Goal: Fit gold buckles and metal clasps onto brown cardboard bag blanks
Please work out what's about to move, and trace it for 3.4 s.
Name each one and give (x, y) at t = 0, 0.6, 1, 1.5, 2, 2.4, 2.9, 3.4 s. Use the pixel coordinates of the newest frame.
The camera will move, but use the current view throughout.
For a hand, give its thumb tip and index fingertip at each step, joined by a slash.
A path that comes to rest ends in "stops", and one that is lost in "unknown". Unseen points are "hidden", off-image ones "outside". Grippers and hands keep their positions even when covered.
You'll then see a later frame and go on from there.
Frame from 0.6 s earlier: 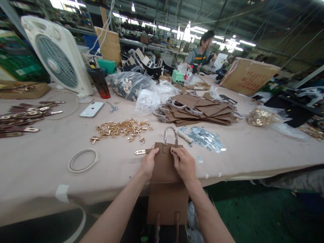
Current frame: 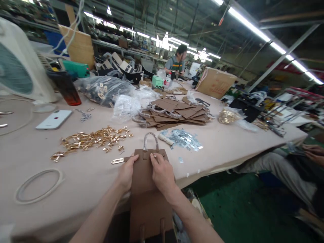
brown bag blank with handles: (148, 189) (153, 190) (154, 187) (153, 183) (150, 184) (147, 187) (147, 189) (144, 187)
gold metal clasp: (154, 157) (153, 158) (153, 158) (153, 158) (151, 159) (149, 161) (150, 161) hidden
cream cylindrical tool: (166, 140) (166, 140) (168, 140) (157, 135) stops
left hand: (141, 158)/(144, 152) (139, 156)/(137, 157) (136, 157)/(134, 154) (138, 157)/(134, 155) (138, 156)/(134, 153) (135, 156)/(136, 153) (134, 158)/(134, 155) (132, 159)/(133, 157)
right hand: (157, 166)/(150, 154) (164, 163)/(163, 154) (174, 143)/(174, 138) (158, 138)/(159, 135) (156, 153)/(154, 146) (154, 156)/(149, 156) (151, 154)/(150, 150) (139, 147)/(138, 141)

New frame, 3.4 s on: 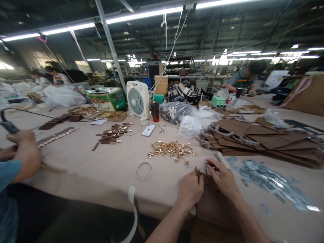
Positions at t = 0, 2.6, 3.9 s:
brown bag blank with handles: (215, 213) (211, 205) hidden
right hand: (208, 167)/(206, 160) (164, 158)/(162, 158) (163, 157)/(164, 158)

